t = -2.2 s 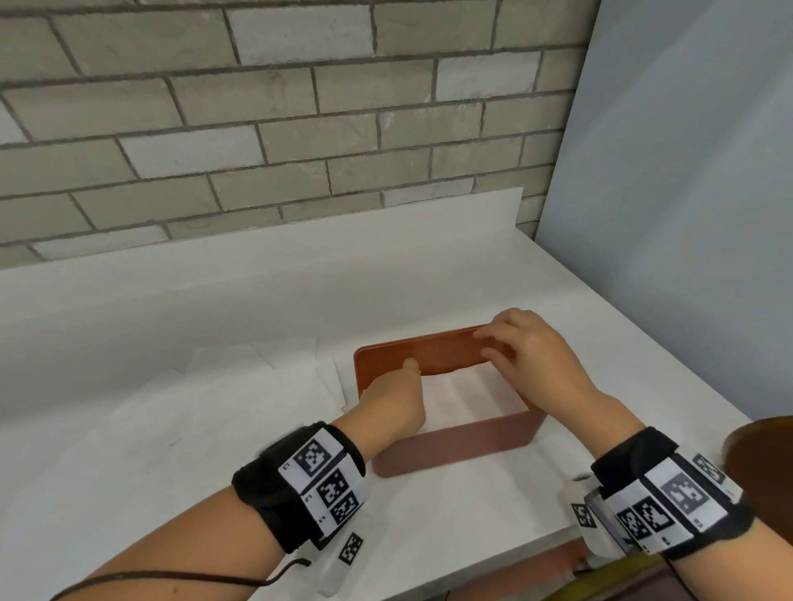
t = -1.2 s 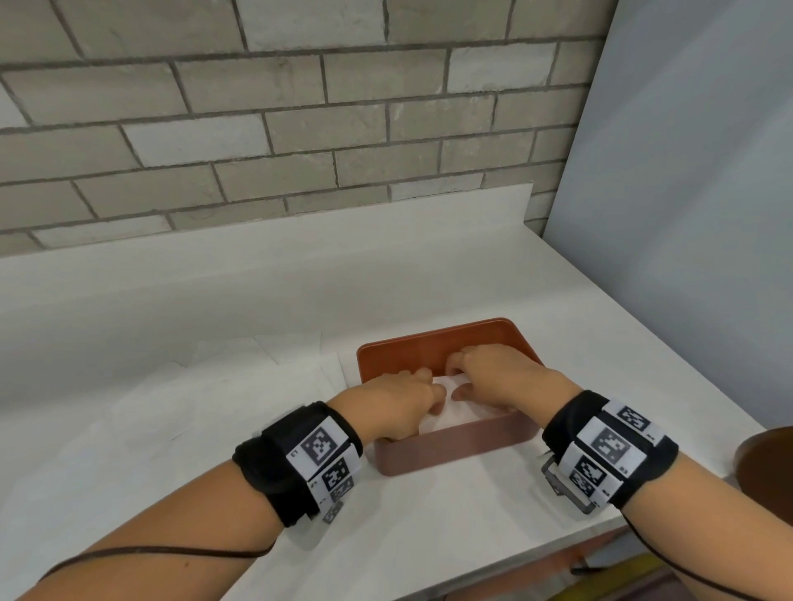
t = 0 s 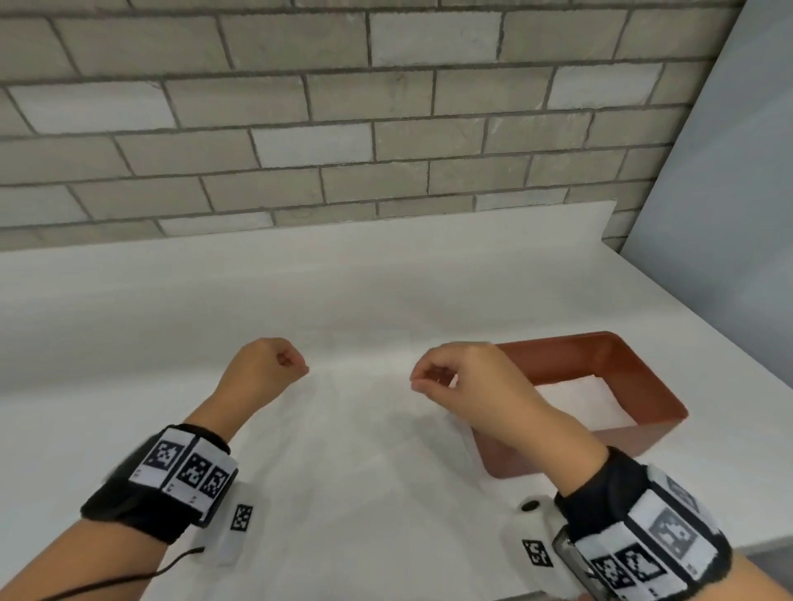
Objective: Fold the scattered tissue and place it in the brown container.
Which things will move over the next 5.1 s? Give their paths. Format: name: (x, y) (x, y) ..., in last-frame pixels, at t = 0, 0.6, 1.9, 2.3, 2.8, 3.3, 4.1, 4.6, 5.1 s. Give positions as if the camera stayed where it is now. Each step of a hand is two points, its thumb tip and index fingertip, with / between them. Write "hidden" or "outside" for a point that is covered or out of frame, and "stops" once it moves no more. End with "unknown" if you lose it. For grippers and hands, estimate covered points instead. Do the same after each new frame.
white folded tissue: hidden (298, 379) (285, 378) (303, 354) (270, 299) (391, 284) (492, 329) (551, 370) (566, 401)
white folded tissue: hidden (327, 472) (327, 472) (339, 503) (353, 432) (540, 388) (548, 411) (548, 423) hidden
left hand: (305, 368)/(303, 370) (284, 396)/(272, 368) (252, 349)/(260, 361) (241, 345)/(259, 329) (207, 299)/(234, 289) (335, 283)/(353, 274) (431, 323)/(461, 306) (504, 352)/(522, 343) (530, 382)/(536, 366)
right hand: (415, 381)/(411, 386) (354, 412)/(348, 384) (373, 485)/(377, 426) (355, 510)/(392, 471) (406, 413)/(399, 415) (571, 359)/(569, 361) (571, 390)/(562, 370) (630, 341)/(622, 329) (634, 340)/(611, 339)

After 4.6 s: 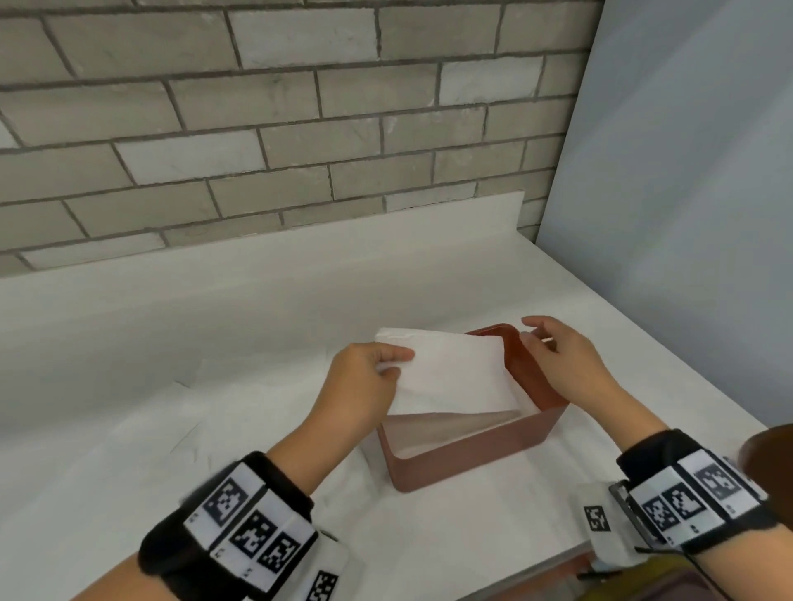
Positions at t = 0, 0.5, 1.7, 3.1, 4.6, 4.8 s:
white folded tissue: (449, 373) (470, 401) (482, 400) (482, 400) hidden hidden
white folded tissue: hidden hidden (180, 497) (72, 434) (284, 356) (331, 361)
white folded tissue: hidden hidden (240, 501) (118, 485) (452, 405) (457, 404)
left hand: (393, 363)/(412, 351) (426, 389)/(435, 370) (104, 499)/(103, 492) outside/(6, 432) (218, 354)/(222, 359) (267, 360)/(270, 364)
right hand: (524, 334)/(519, 321) (528, 332)/(511, 332) (280, 414)/(275, 418) (197, 436)/(199, 440) (491, 380)/(501, 369) (501, 375)/(508, 358)

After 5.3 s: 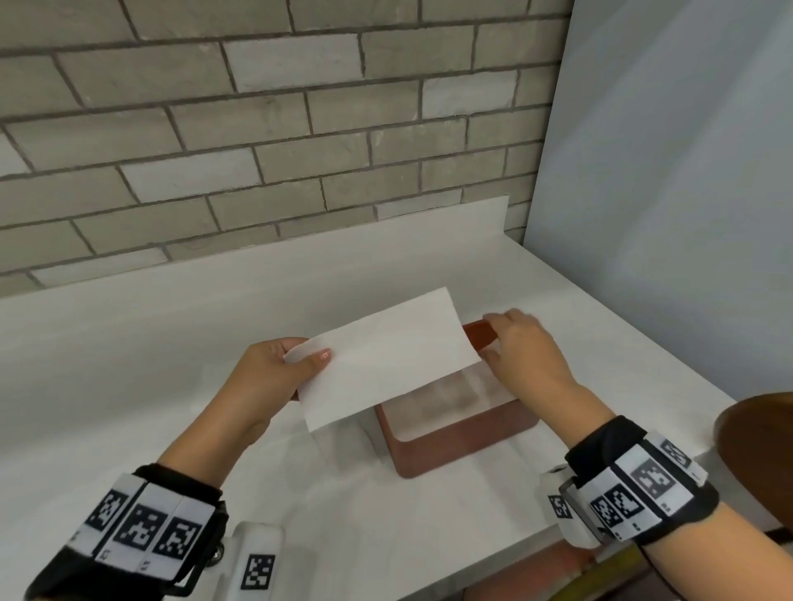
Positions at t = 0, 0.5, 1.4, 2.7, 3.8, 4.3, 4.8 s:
white folded tissue: (384, 357) (405, 351) (469, 388) (453, 397) stops
left hand: (328, 350)/(333, 352) (344, 340)/(351, 343) (415, 373)/(424, 362) (402, 389)/(407, 390) (423, 404)/(417, 390) (398, 382)/(403, 387) (409, 391)/(419, 382)
right hand: (484, 343)/(486, 316) (501, 276)/(466, 304) (514, 335)/(508, 328) (490, 369)/(483, 374) (483, 404)/(495, 384) (462, 379)/(454, 366) (476, 406)/(443, 359)

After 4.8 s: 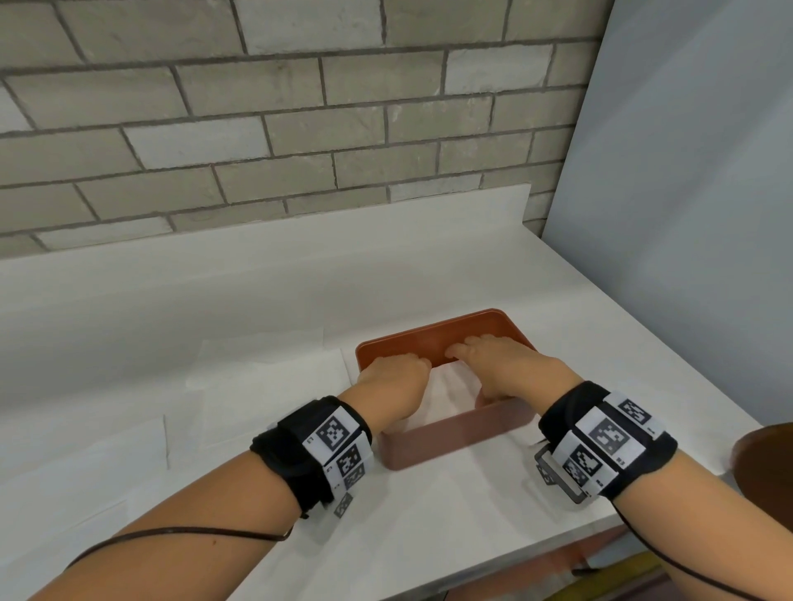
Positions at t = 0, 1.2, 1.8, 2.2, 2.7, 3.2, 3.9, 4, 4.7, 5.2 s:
white folded tissue: hidden (90, 477) (46, 488) (16, 399) (249, 319) (291, 333) (436, 347) (447, 361) (452, 365) (457, 385)
white folded tissue: hidden (219, 494) (205, 494) (189, 449) (414, 378) (426, 390) (428, 412) (428, 412) (428, 412) hidden
left hand: (408, 385)/(419, 376) (25, 531)/(15, 471) outside outside (176, 336)/(183, 322) (222, 347)/(228, 333) (380, 344)/(379, 334) (397, 351)/(397, 338) (405, 369)/(399, 354) (409, 367)/(414, 343)
right hand: (477, 406)/(447, 354) (259, 447)/(301, 435) (268, 467)/(293, 446) (291, 413)/(288, 416) (480, 373)/(493, 374) (482, 377)/(496, 359) (523, 331)/(534, 319) (525, 332)/(530, 325) (531, 332)/(520, 340) (531, 332)/(519, 339)

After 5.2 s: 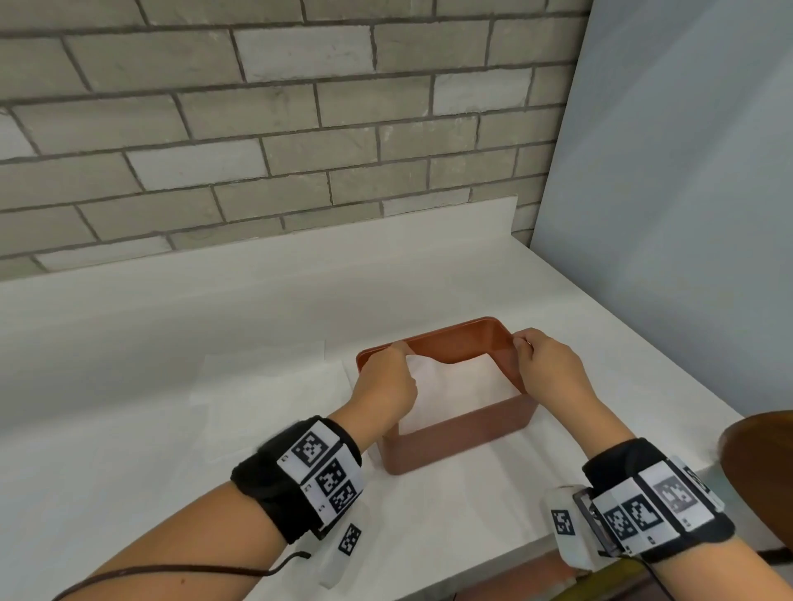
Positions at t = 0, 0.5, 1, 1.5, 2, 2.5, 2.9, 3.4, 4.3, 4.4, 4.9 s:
white folded tissue: (263, 366) (263, 366) (263, 366) (263, 366) (263, 366) (248, 361) (192, 365) (127, 321) (191, 286) (217, 285) (319, 306)
white folded tissue: hidden hidden hidden (284, 415) (284, 415) (281, 412) (281, 410) (278, 405) (337, 335) (389, 331) (455, 389)
left hand: (409, 374)/(413, 351) (404, 396)/(412, 364) (427, 370)/(429, 362) (206, 394)/(197, 400) (224, 378)/(193, 388) (206, 375)/(193, 381) (142, 374)/(142, 374) (82, 341)/(77, 331) (151, 312)/(139, 302) (178, 313)/(171, 303) (275, 337)/(277, 318)
right hand: (524, 336)/(513, 343) (524, 336)/(513, 343) (511, 332)/(513, 327) (297, 423)/(297, 407) (315, 391)/(332, 385) (319, 392)/(343, 365) (305, 410)/(338, 390) (324, 367)/(330, 361) (395, 299)/(394, 303) (446, 304)/(443, 308) (487, 355)/(492, 350)

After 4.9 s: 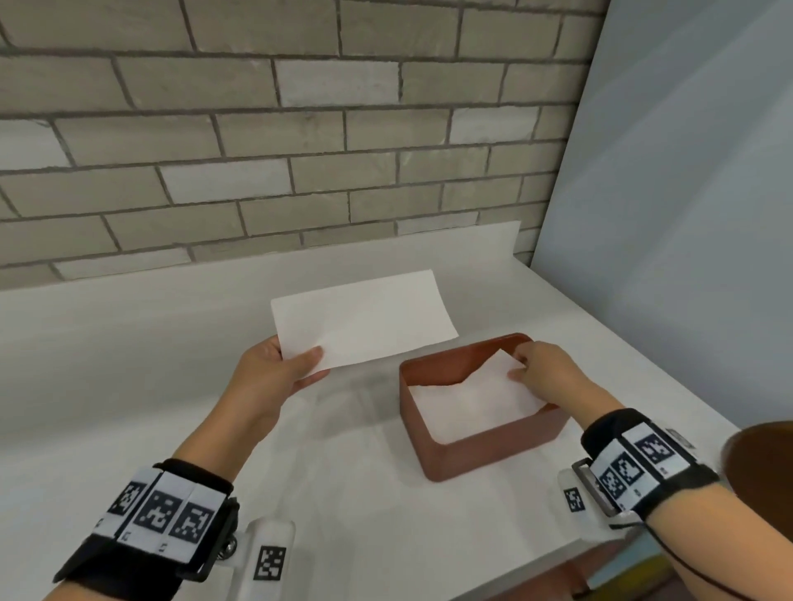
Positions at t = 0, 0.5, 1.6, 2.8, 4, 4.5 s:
white folded tissue: (363, 320) (411, 353) (505, 392) (455, 413) (455, 413) hidden
white folded tissue: hidden hidden (257, 461) (257, 461) (237, 329) (439, 336)
white folded tissue: hidden hidden (343, 435) (343, 435) (463, 370) (474, 410)
left hand: (319, 349)/(321, 330) (367, 373)/(366, 355) (447, 403)/(432, 368) (245, 502)/(195, 472) (207, 302)/(205, 301) (396, 339)/(393, 317)
right hand: (509, 369)/(513, 365) (511, 367)/(516, 353) (547, 356)/(539, 347) (348, 424)/(356, 413) (504, 345)/(506, 338) (519, 381)/(512, 364)

